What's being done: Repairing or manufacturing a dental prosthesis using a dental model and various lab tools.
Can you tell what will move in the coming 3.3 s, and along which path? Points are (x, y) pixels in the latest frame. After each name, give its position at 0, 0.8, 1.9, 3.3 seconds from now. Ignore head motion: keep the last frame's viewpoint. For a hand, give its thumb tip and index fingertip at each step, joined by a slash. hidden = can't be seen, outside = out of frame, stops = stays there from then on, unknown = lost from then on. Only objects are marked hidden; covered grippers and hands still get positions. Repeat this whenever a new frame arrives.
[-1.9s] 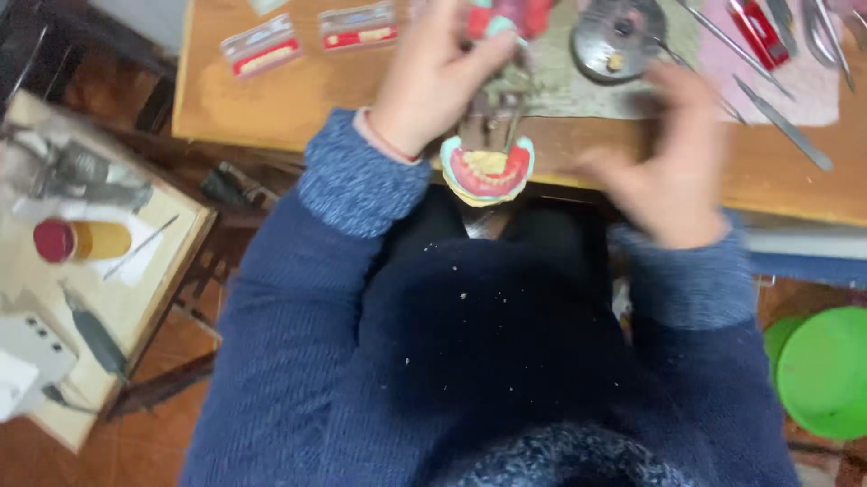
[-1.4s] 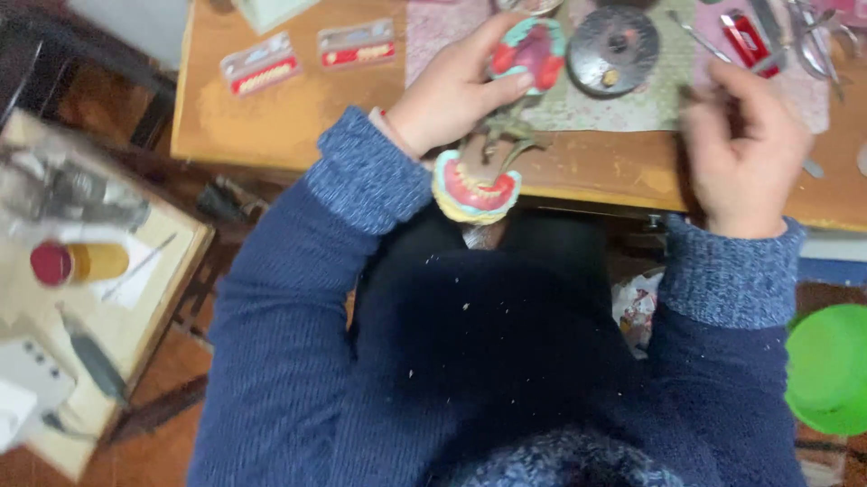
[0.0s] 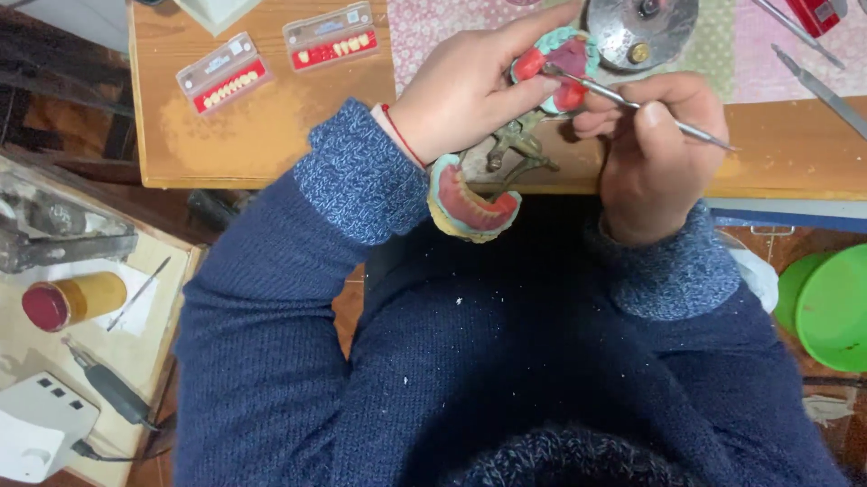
thin metal wax carver: (639, 108) (618, 114) (611, 114) (639, 39)
left hand: (547, 87)/(569, 4) (538, 80)/(565, 6) (537, 76)/outside (548, 72)/(542, 37)
right hand: (661, 109)/(642, 105) (649, 119)/(609, 101) (639, 115)/(596, 109) (640, 30)/(620, 38)

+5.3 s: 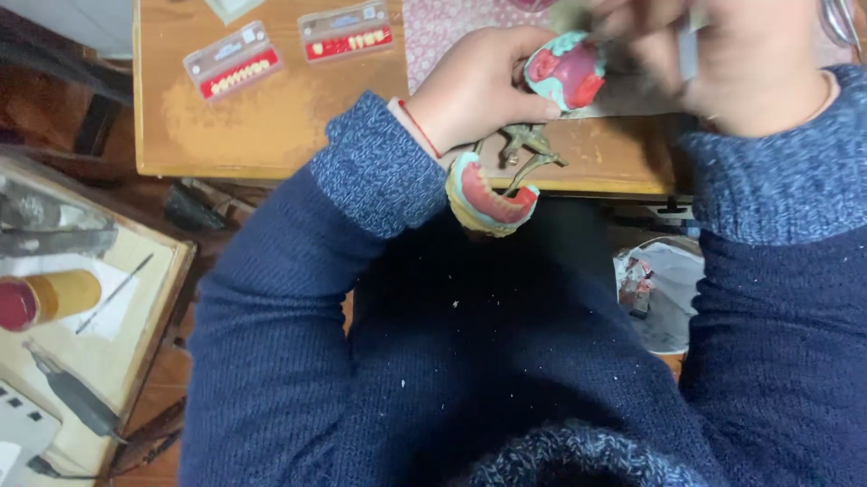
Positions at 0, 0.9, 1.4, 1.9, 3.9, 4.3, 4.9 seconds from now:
dental articulator with upper and lower denture models: (526, 138) (527, 141) (534, 142) (543, 147) (524, 94) (479, 8) (470, 0)
thin metal wax carver: (687, 47) (582, 95) hidden hidden hidden (761, 69) (801, 52)
round metal alcohol burner: (645, 35) (645, 35) (645, 35) (645, 35) (645, 35) (645, 35) (655, 62)
small brass burner cap: (645, 64) (645, 64) (645, 64) (645, 64) (645, 64) (645, 64) (659, 97)
left hand: (553, 115)/(566, 59) (569, 114)/(568, 77) (559, 118)/(565, 69) (566, 125)/(581, 71) (544, 67)/outside outside outside
right hand: (640, 52)/(647, 46) (546, 61)/(546, 46) unknown

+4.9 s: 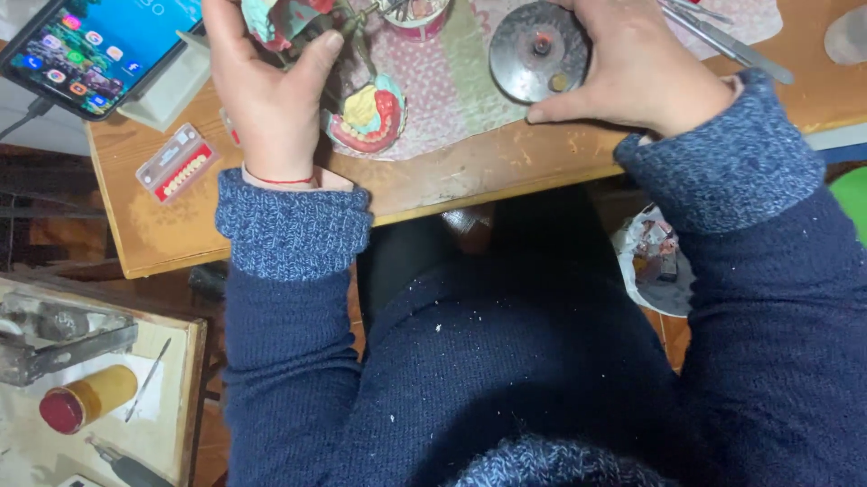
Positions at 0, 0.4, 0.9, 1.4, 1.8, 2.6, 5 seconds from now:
round metal alcohol burner: (539, 53) (555, 41) stops
small brass burner cap: (558, 82) (569, 78) (580, 78) (577, 75) (575, 72) (572, 69) (634, 43)
left hand: (341, 42)/outside (358, 112)/(254, 81) (528, 173)/(518, 126) (532, 188)/(532, 127) (532, 191)/(533, 127) (535, 186)/(529, 117) (445, 182)/(449, 147)
right hand: (540, 114)/outside (571, 106)/(616, 55) (579, 93)/(597, 75) (576, 81)/(590, 70) (577, 75)/(594, 62) (564, 84)/(574, 55) (601, 138)/(641, 72)

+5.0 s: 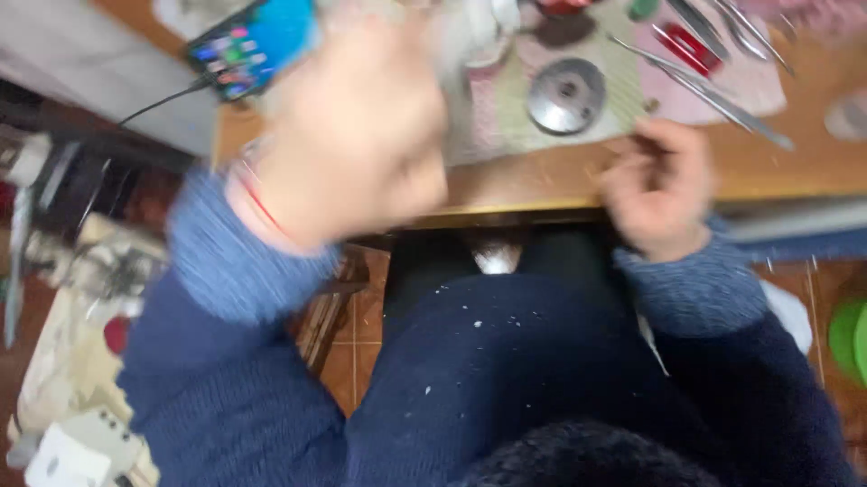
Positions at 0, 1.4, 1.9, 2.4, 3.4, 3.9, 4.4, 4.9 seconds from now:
small glass jar: (463, 38) (508, 155) (518, 143) stops
plastic syringe with white plunger: (496, 16) (755, 111) stops
clear plastic bottle with red label: hidden hidden hidden hidden (630, 219) (629, 217) (644, 146) (639, 143)
red bottle cap: hidden hidden hidden hidden (545, 197) (523, 201) (514, 207) (515, 209)
left hand: (461, 180)/(464, 149) (493, 188)/(470, 148) (495, 200)/(467, 156) (561, 227)/(552, 190) (531, 271)/(545, 173) (534, 229)/(525, 188) (527, 222)/(506, 202) (529, 221)/(506, 206)

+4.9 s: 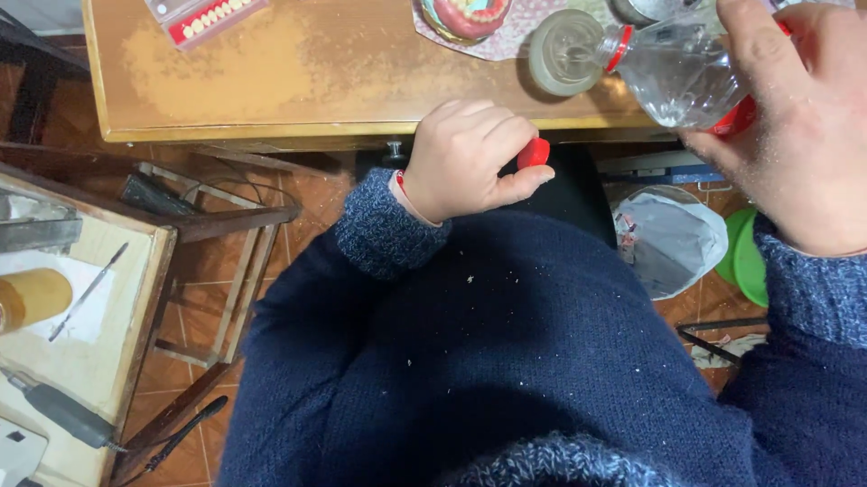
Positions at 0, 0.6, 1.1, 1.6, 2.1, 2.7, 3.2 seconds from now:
clear plastic bottle with red label: (711, 74) (713, 68) (714, 68) (710, 70) (710, 68) (708, 91) (677, 169)
red bottle cap: (534, 153) (535, 152) (535, 152) (533, 154) (532, 154) (528, 137) (567, 136)
left hand: (552, 172)/(520, 147) (553, 168)/(522, 146) (553, 170)/(522, 145) (549, 171)/(520, 148) (548, 171)/(520, 147) (540, 161)/(529, 127) (578, 156)/(566, 129)
right hand: (700, 133)/(733, 16) (702, 124)/(740, 12) (704, 133)/(736, 4) (705, 133)/(738, 21) (708, 134)/(739, 14) (653, 161)/(732, 8) (627, 212)/(685, 105)

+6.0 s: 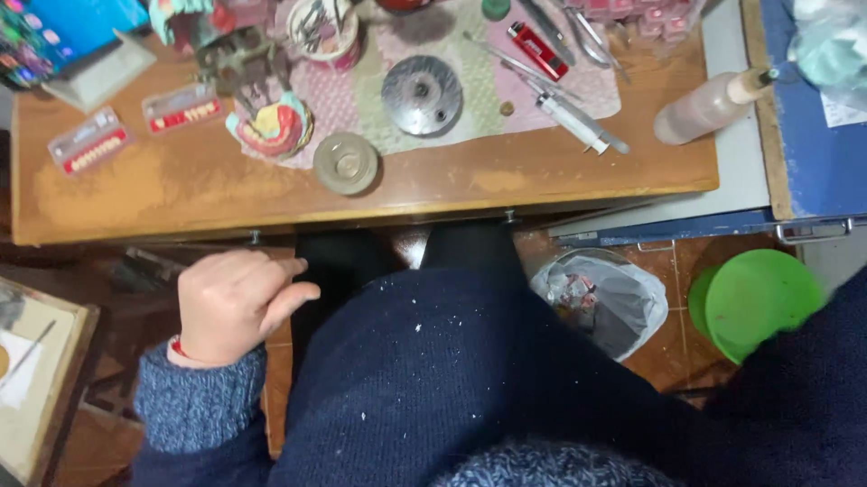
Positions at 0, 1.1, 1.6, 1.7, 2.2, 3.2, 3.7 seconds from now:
small glass jar: (345, 164) (345, 164) (359, 175) (359, 174) (363, 177) (361, 186) (361, 187)
plastic syringe with white plunger: (572, 122) (571, 170) (385, 193) (384, 192) (398, 203) (484, 168) (554, 137)
left hand: (318, 292)/(297, 270) (310, 238)/(287, 216) (354, 207)/(342, 171) (350, 207)/(343, 176) (349, 206)/(342, 179) (362, 210)/(322, 157) (361, 213)/(321, 157)
right hand: (804, 225)/(830, 209) (570, 197)/(567, 194) (364, 216)/(377, 195) (365, 216)/(377, 196) (415, 249)/(438, 222) (459, 175)/(474, 161) (539, 145)/(553, 136)

